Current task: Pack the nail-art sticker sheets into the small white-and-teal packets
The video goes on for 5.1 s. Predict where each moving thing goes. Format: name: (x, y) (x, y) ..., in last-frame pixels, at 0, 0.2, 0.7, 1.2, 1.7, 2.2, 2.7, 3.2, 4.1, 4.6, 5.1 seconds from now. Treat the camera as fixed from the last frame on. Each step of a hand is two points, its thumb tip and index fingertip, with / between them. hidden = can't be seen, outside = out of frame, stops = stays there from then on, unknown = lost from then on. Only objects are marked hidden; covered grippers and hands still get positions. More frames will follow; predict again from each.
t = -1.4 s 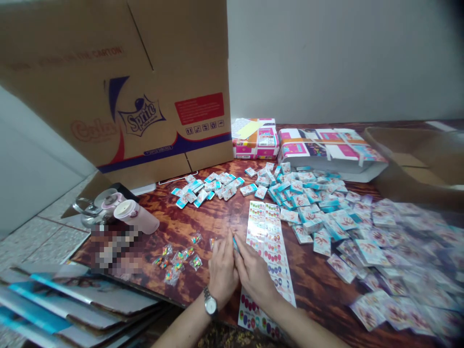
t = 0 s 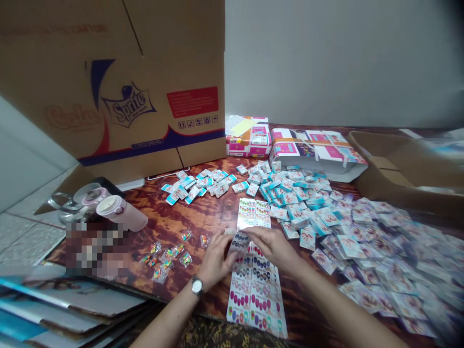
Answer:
nail-art sticker sheet: (240, 242) (238, 244) (239, 248) (228, 254) (232, 254) (232, 242) (231, 238) (242, 232) (240, 221) hidden hidden
small bag of colorful beads: (205, 240) (205, 240) (205, 240) (205, 240) (202, 241) (214, 240) (226, 240) (239, 232) hidden hidden hidden
small white-and-teal packet: hidden hidden hidden hidden hidden hidden hidden (223, 184) (234, 223) (237, 236) (235, 238)
left hand: (237, 253)/(236, 237) (231, 243)/(233, 247) (233, 246)/(240, 245) (232, 254)/(231, 245) (206, 240)/(206, 235) (213, 237)/(212, 243) (227, 238)/(225, 243) (225, 192)/(225, 184) (226, 233)/(234, 217) (229, 245)/(236, 226) (229, 245)/(236, 227)
right hand: (250, 236)/(240, 232) (251, 241)/(239, 237) (241, 247)/(237, 237) (241, 262)/(231, 259) (237, 249)/(236, 256) (236, 241)/(235, 246) (233, 239)/(232, 244) (244, 231)/(245, 237) (239, 222)/(242, 226) (239, 233)/(239, 233) (238, 236)/(237, 235)

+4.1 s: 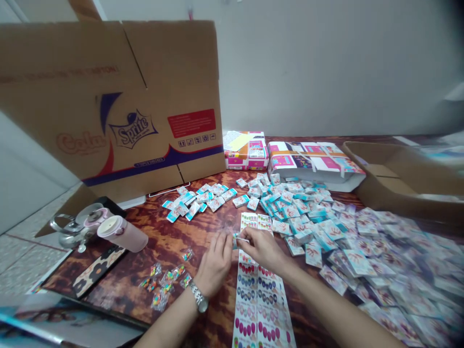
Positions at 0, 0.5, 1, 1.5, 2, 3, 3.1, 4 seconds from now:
small white-and-teal packet: (234, 241) (238, 255) (236, 258) (239, 256) (237, 256) (235, 259) (233, 258) (231, 260)
left hand: (227, 252)/(234, 234) (231, 265)/(237, 245) (230, 265)/(236, 246) (231, 270)/(241, 254) (232, 270)/(239, 252) (230, 268)/(228, 244) (230, 269)/(228, 244) (229, 270)/(228, 248)
right hand: (240, 240)/(243, 245) (240, 253)/(240, 252) (239, 256)/(238, 254) (237, 259)/(237, 261) (240, 256)/(235, 253) (239, 264)/(234, 247) (240, 262)/(238, 245) (234, 258)/(233, 248)

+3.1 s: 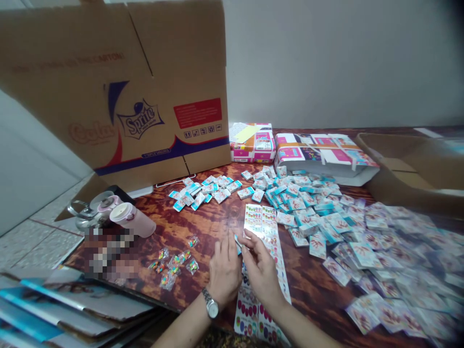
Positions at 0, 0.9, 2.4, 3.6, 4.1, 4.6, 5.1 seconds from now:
nail-art sticker sheet: hidden hidden (252, 254) (252, 254) (261, 253) (244, 260) (245, 265)
left hand: (234, 254)/(232, 231) (233, 255)/(233, 235) (243, 265)/(245, 248) (248, 283)/(249, 262) (256, 263)/(261, 265) (244, 252)/(246, 254) (242, 256)/(247, 249)
right hand: (244, 249)/(242, 232) (238, 245)/(238, 235) (271, 212)/(275, 197) (272, 264)/(263, 254) (271, 235)/(268, 242) (258, 267)/(249, 268) (250, 258)/(247, 248)

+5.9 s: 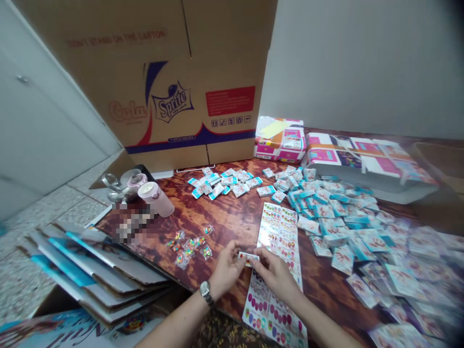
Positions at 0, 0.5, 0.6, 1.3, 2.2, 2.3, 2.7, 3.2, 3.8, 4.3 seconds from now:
nail-art sticker sheet: (248, 256) (247, 248) (248, 244) (248, 236) (260, 233) (259, 230) (260, 241) (264, 245) (263, 245) hidden
small bag of colorful beads: (208, 229) (209, 227) (217, 228) (246, 240) (257, 235) (256, 233) (255, 242) (257, 247) hidden hidden
small white-and-teal packet: hidden hidden hidden hidden (225, 200) (232, 214) (240, 226) (247, 242) (253, 246) (255, 244)
left hand: (245, 249)/(246, 243) (213, 227)/(208, 228) (219, 225)/(214, 228) (245, 236)/(241, 240) (228, 203)/(227, 195) (232, 210)/(230, 200) (239, 231)/(236, 214) (246, 249)/(252, 235) (243, 251)/(256, 236) (245, 250)/(257, 234)
right hand: (255, 257)/(251, 254) (251, 245)/(251, 250) (251, 242)/(250, 246) (253, 237)/(249, 239) (260, 232)/(260, 236) (259, 230)/(259, 234) (258, 237)/(258, 242) (260, 241)/(260, 243) (260, 245)/(258, 245) (260, 244)/(256, 244)

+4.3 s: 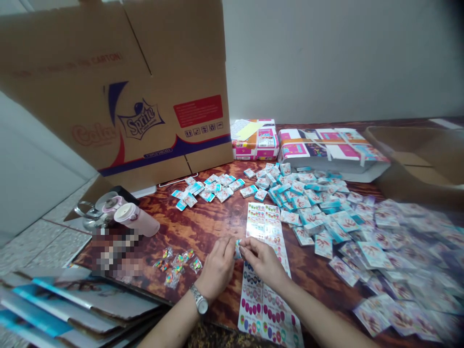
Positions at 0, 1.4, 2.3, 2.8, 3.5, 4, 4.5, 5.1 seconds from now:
nail-art sticker sheet: hidden hidden hidden (252, 246) (247, 244) (245, 258) (238, 260) (237, 270)
left hand: (230, 257)/(239, 238) (234, 259)/(241, 245) (233, 256)/(235, 233) (233, 258)/(234, 239) (240, 253)/(244, 251) (242, 255)/(248, 254) (233, 256)/(233, 251) (194, 264)/(195, 261)
right hand: (241, 248)/(238, 248) (244, 247)/(237, 242) (240, 252)/(235, 238) (254, 244)/(254, 218) (260, 241)/(248, 234) (249, 256)/(243, 242) (252, 271)/(239, 268) (239, 266)/(237, 270)

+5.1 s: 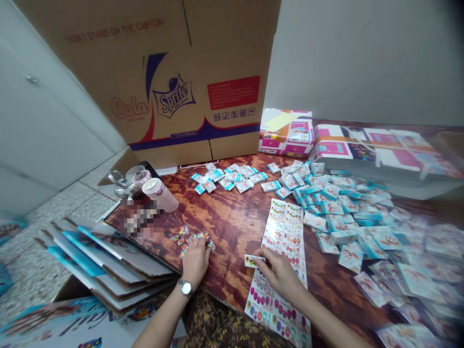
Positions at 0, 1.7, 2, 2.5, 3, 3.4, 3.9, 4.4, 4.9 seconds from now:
nail-art sticker sheet: (254, 261) (265, 238) (267, 241) (277, 247) (264, 246) (262, 248) (261, 251) hidden hidden
small bag of colorful beads: (209, 246) (264, 233) (264, 237) (275, 245) (261, 245) hidden hidden hidden hidden
small white-and-teal packet: hidden hidden (235, 229) (252, 250) (250, 249) (255, 247) (257, 251) (257, 253) (261, 250)
small white-and-teal packet: hidden hidden (221, 200) (232, 212) stops
small white-and-teal packet: hidden hidden (229, 211) (235, 229) stops
small white-and-teal packet: hidden hidden (246, 204) (257, 221) stops
left hand: (210, 246)/(210, 243) (219, 180)/(214, 172) (234, 215)/(232, 202) (254, 259)/(251, 240) (245, 255)/(247, 239) (247, 257)/(255, 240) (250, 259)/(257, 241) (251, 259)/(258, 243) (252, 260)/(261, 247)
right hand: (257, 258)/(254, 261) (266, 236)/(264, 240) (269, 238)/(265, 241) (277, 243)/(274, 244) (264, 243)/(260, 244) (262, 249)/(256, 248) (264, 251)/(258, 248) (262, 251)/(259, 251) (265, 251)/(258, 242)

